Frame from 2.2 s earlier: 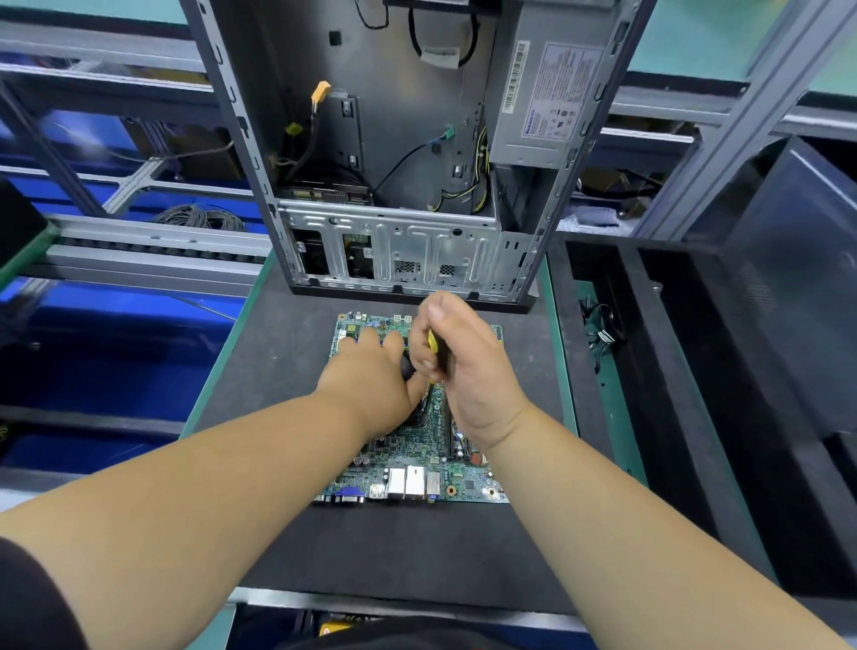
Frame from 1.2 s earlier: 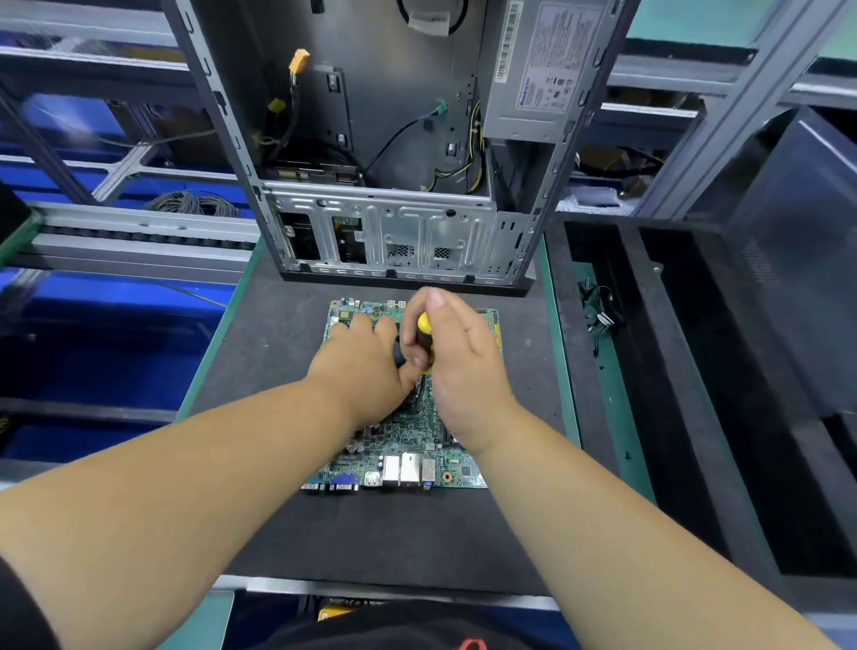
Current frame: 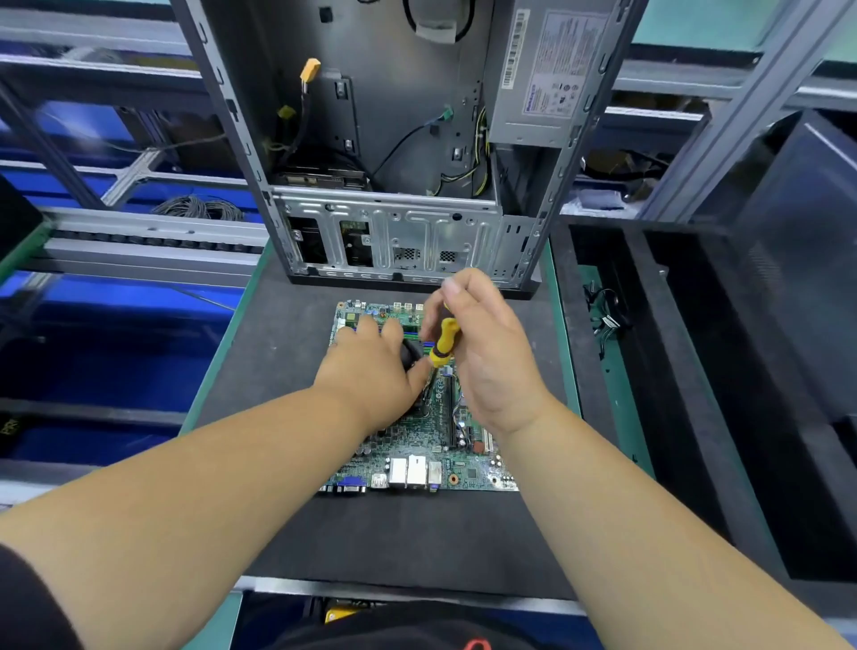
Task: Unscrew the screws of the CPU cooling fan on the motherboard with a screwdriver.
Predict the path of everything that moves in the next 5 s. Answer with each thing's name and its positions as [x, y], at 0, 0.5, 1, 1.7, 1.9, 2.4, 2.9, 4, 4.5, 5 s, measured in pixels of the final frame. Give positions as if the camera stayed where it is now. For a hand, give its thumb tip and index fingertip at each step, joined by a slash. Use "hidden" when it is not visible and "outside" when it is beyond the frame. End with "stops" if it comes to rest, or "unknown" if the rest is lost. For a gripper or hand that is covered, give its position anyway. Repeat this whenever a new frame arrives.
yellow and black screwdriver: [441, 351] [443, 344] [428, 348] [458, 345] [454, 354] [413, 365] [444, 350] [464, 345] [431, 356] [440, 344]
left hand: [424, 360]/[387, 337] [420, 362]/[390, 332] [411, 355]/[396, 327] [425, 359]/[387, 338] [425, 356]/[387, 336] [402, 363]/[393, 338] [423, 360]/[388, 337] stops
right hand: [442, 291]/[439, 312] [420, 307]/[422, 344] [418, 297]/[405, 347] [459, 280]/[450, 334] [458, 295]/[449, 320] [403, 326]/[394, 341] [445, 300]/[443, 323] [453, 308]/[450, 344] [425, 309]/[419, 330] [430, 304]/[426, 332]

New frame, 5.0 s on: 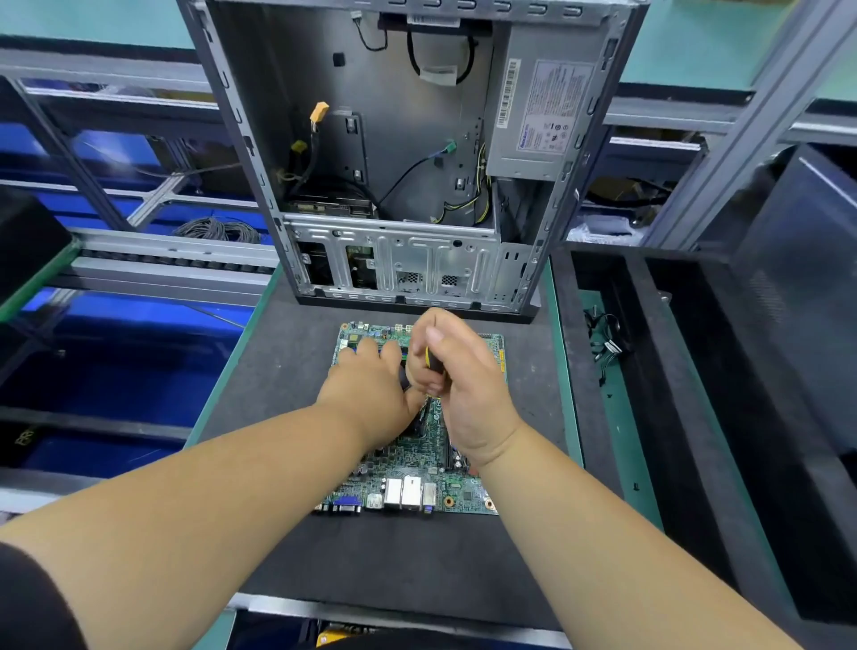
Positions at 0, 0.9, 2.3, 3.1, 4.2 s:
yellow and black screwdriver: [433, 366] [467, 325] [423, 328] [434, 329] [424, 332]
left hand: [417, 381]/[390, 355] [435, 394]/[398, 364] [430, 383]/[427, 374] [430, 435]/[414, 352] [436, 427]/[416, 350]
right hand: [423, 327]/[420, 354] [480, 277]/[470, 297] [406, 295]/[408, 324] [442, 271]/[420, 307] [426, 275]/[424, 296]

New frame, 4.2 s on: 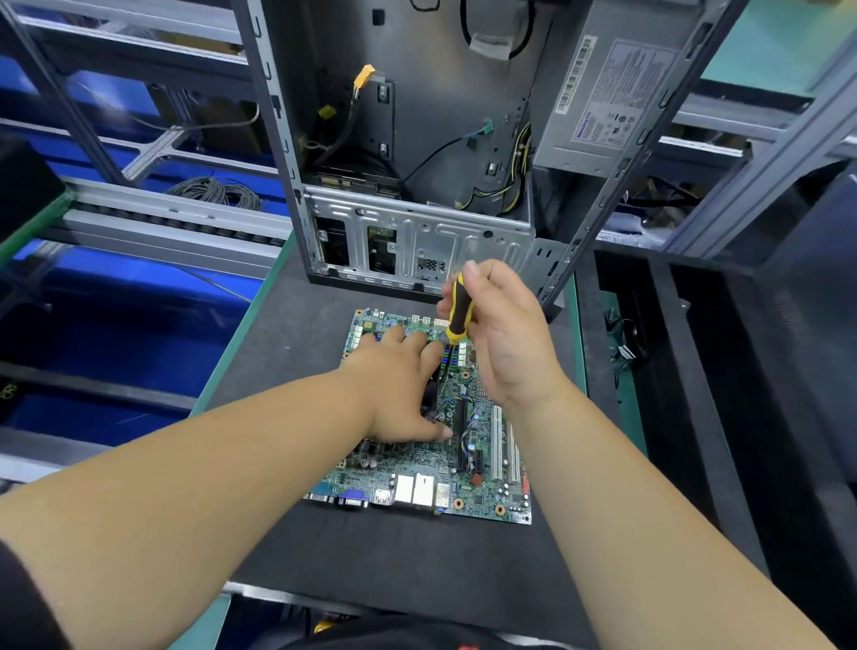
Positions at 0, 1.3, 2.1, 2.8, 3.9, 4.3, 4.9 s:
yellow and black screwdriver: [455, 331] [474, 329] [454, 327] [465, 330] [470, 329] [463, 329] [463, 327]
right hand: [464, 270]/[458, 292] [481, 262]/[464, 304] [444, 272]/[442, 297] [470, 266]/[466, 287] [466, 271]/[465, 301] [483, 263]/[460, 284] [473, 266]/[460, 289]

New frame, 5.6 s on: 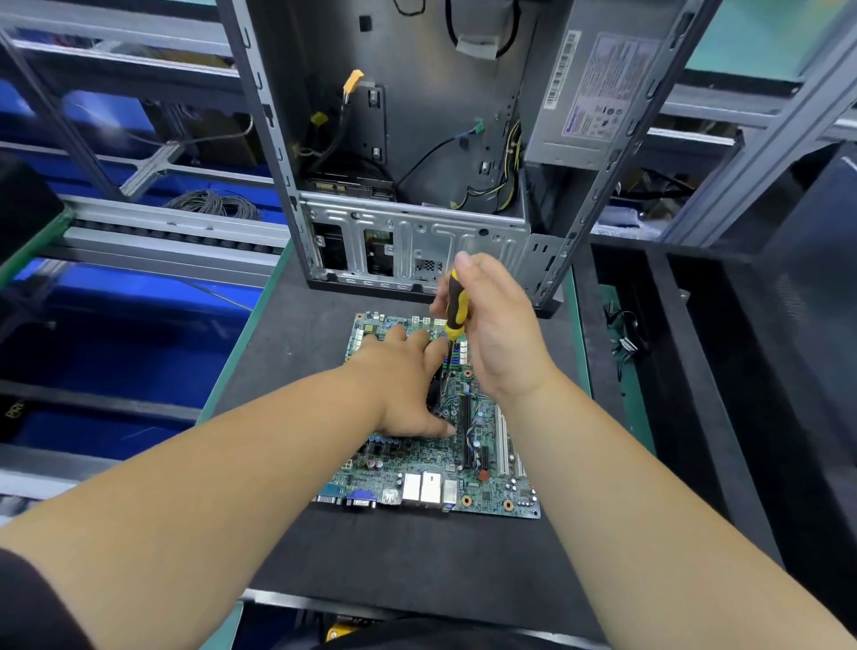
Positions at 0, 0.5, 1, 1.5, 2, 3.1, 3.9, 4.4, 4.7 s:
yellow and black screwdriver: [454, 326] [467, 318] [468, 328] [466, 329] [477, 313] [469, 326] [467, 321] [451, 324] [459, 315]
right hand: [458, 261]/[452, 288] [462, 252]/[461, 301] [498, 267]/[461, 299] [469, 271]/[458, 297] [469, 254]/[471, 298] [493, 261]/[464, 291] [489, 249]/[457, 291] [453, 260]/[435, 292] [460, 237]/[449, 296]

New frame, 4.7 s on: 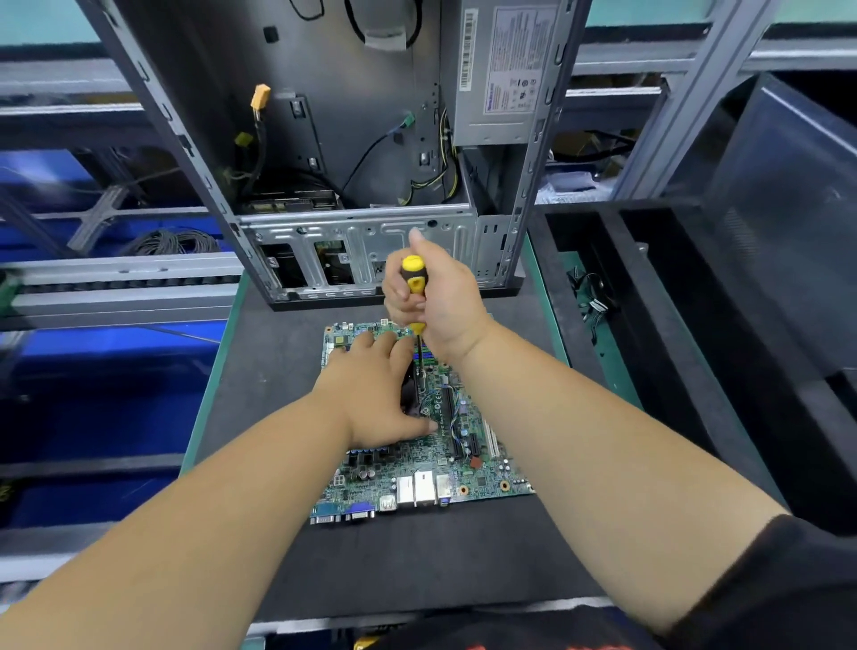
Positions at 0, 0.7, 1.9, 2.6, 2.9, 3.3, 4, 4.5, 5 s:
yellow and black screwdriver: [416, 311] [457, 341] [440, 360] [422, 352] [428, 361] [432, 349] [418, 364] [435, 357] [388, 298]
left hand: [436, 424]/[409, 341] [435, 428]/[395, 377] [437, 429]/[419, 383] [435, 425]/[413, 391] [435, 426]/[409, 364] [435, 426]/[417, 369] [433, 426]/[397, 398] [437, 432]/[416, 359] [326, 379]/[343, 368]
right hand: [404, 234]/[401, 294] [452, 267]/[461, 316] [420, 322]/[424, 360] [398, 291]/[408, 357] [423, 302]/[418, 324] [407, 288]/[417, 350] [398, 313]/[397, 337] [424, 294]/[422, 349] [397, 245]/[396, 279]

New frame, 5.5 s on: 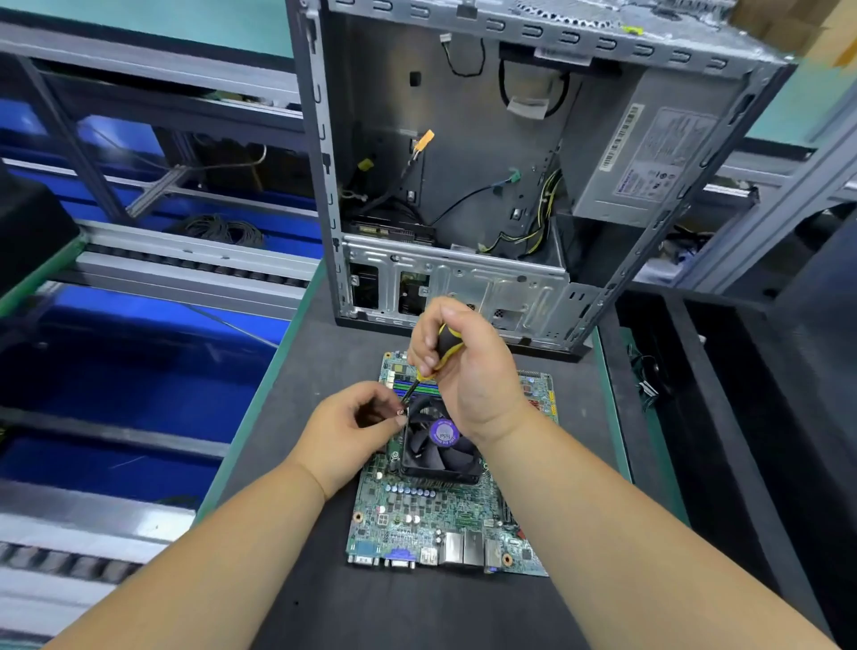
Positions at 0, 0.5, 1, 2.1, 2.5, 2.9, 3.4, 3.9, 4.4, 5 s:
yellow and black screwdriver: [434, 360] [418, 366] [395, 367] [393, 359] [399, 363] [395, 362] [392, 365] [400, 365] [392, 367] [408, 362]
right hand: [435, 319]/[431, 343] [416, 320]/[407, 343] [384, 314]/[381, 342] [403, 295]/[378, 335] [405, 298]/[400, 319] [398, 292]/[378, 330] [395, 307]/[386, 327] [394, 315]/[390, 332] [388, 307]/[375, 359] [426, 295]/[390, 339]

